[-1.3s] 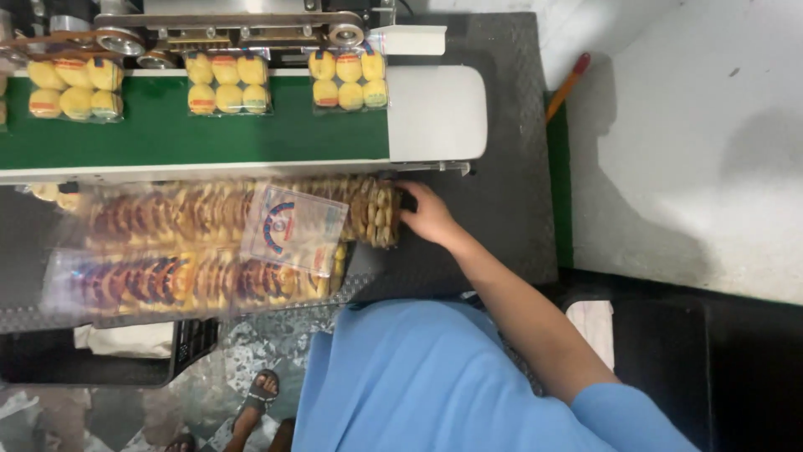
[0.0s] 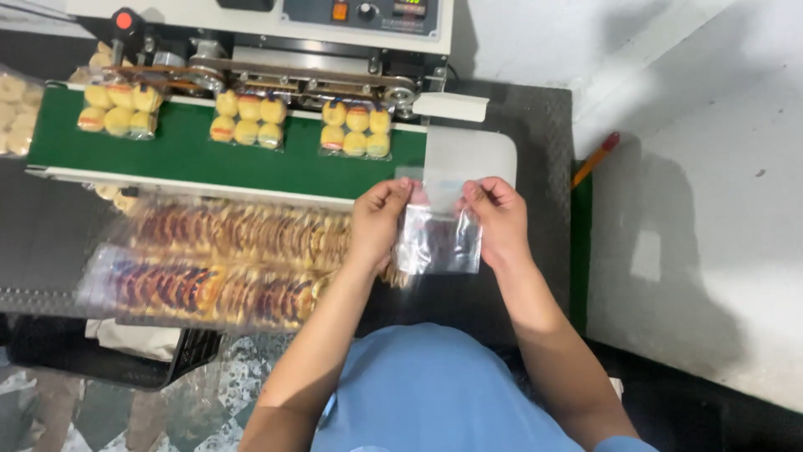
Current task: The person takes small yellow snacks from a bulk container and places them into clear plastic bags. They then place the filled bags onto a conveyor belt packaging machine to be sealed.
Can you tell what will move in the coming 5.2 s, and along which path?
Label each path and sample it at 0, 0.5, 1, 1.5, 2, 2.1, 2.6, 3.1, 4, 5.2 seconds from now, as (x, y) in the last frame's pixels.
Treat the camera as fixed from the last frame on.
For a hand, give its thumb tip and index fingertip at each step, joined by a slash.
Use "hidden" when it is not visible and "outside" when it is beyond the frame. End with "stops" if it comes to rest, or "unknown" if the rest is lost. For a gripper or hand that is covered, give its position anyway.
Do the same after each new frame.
empty clear plastic bag with printed logo: (439, 226) (447, 161) (444, 152) (425, 152) (410, 154) (407, 154) (395, 152) (304, 136) stops
clear bag of six yellow snacks: (405, 257) (405, 257) (405, 257) (405, 257) (405, 257) (405, 257) (405, 257) (405, 257) (454, 268) (428, 213)
left hand: (406, 178)/(412, 185) (420, 129)/(422, 131) (409, 119)/(413, 122) (397, 119)/(399, 124) (379, 126)/(383, 129) (371, 134)/(377, 135) (361, 151)/(347, 140) (322, 206)/(316, 201) (436, 261)/(428, 246) (403, 207)/(404, 192)
right hand: (469, 183)/(470, 190) (478, 121)/(478, 127) (477, 111)/(476, 119) (464, 114)/(464, 118) (452, 115)/(464, 124) (457, 124)/(465, 131) (468, 227)/(465, 227) (412, 244)/(421, 224) (481, 253)/(489, 251) (458, 212)/(461, 193)

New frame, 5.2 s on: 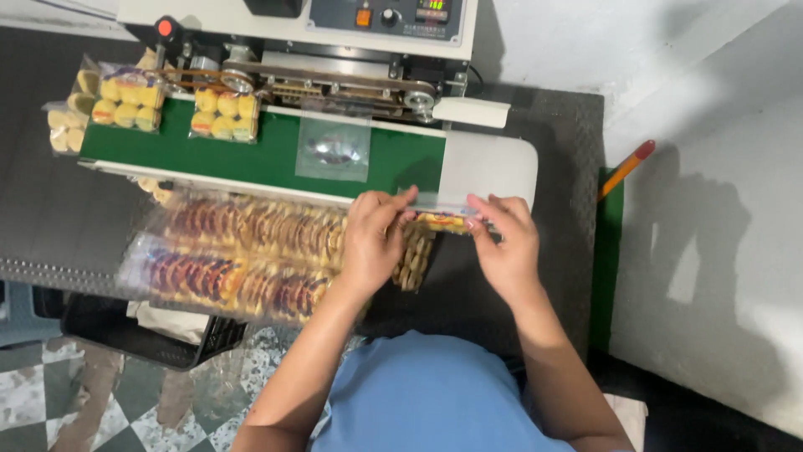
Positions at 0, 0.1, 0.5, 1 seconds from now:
clear bag of six yellow snacks: (440, 217) (439, 213) (469, 172) (446, 144)
left hand: (412, 211)/(414, 196) (412, 206)/(415, 202) (442, 133)/(424, 135) (383, 155)/(380, 151)
right hand: (469, 218)/(473, 199) (469, 214)/(468, 208) (510, 143)/(510, 148) (479, 111)/(488, 118)

